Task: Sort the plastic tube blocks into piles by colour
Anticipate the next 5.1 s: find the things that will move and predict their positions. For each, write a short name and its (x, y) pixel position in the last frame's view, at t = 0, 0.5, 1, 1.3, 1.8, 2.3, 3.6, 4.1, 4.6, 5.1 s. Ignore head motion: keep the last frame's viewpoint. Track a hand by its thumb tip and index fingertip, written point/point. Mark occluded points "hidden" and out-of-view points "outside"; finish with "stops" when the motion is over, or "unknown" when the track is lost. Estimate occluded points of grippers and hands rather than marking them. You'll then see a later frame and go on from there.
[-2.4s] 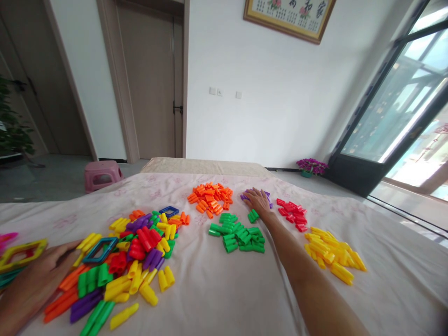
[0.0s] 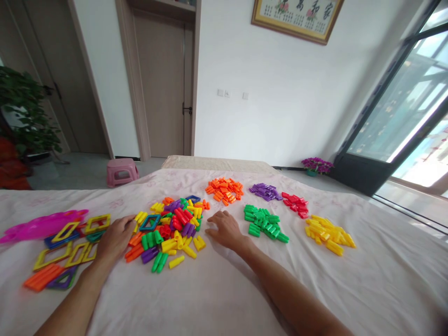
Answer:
green tube block: (198, 224) (201, 219) (226, 209) hidden hidden hidden hidden hidden hidden hidden
short yellow tube block: (197, 213) (197, 213) (197, 213) (197, 213) (197, 213) (209, 220) (294, 209) (298, 221) stops
yellow tube block: (195, 222) (195, 222) (195, 222) (195, 222) (195, 222) (195, 222) (195, 222) (195, 222) (197, 224) (215, 205)
right hand: (208, 230)/(208, 223) (207, 227)/(205, 218) (231, 205)/(227, 204) (258, 202)/(255, 205) (218, 215)/(211, 205) (209, 224)/(206, 220) (292, 209)/(293, 204) (268, 212)/(263, 207) (198, 228)/(200, 225) (217, 208)/(216, 208)

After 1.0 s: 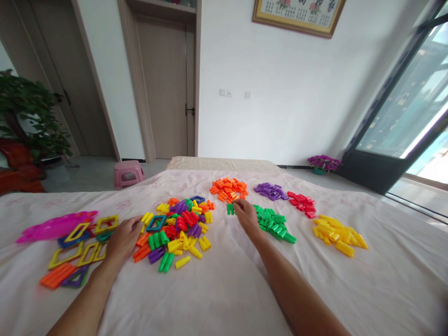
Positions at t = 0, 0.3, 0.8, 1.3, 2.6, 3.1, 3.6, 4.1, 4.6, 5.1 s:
short yellow tube block: (209, 217) (209, 217) (209, 217) (213, 221) (301, 209) (305, 221) stops
yellow tube block: (203, 228) (203, 228) (203, 228) (203, 228) (203, 228) (203, 228) (202, 225) (219, 205) (294, 194) (374, 251)
right hand: (236, 205)/(231, 204) (263, 203)/(260, 205) (223, 216)/(215, 205) (214, 225)/(211, 221) (298, 209)/(299, 204) (273, 213)/(268, 208) (203, 229)/(205, 226) (221, 209)/(221, 208) (288, 193)/(288, 196) (283, 194)/(286, 191)

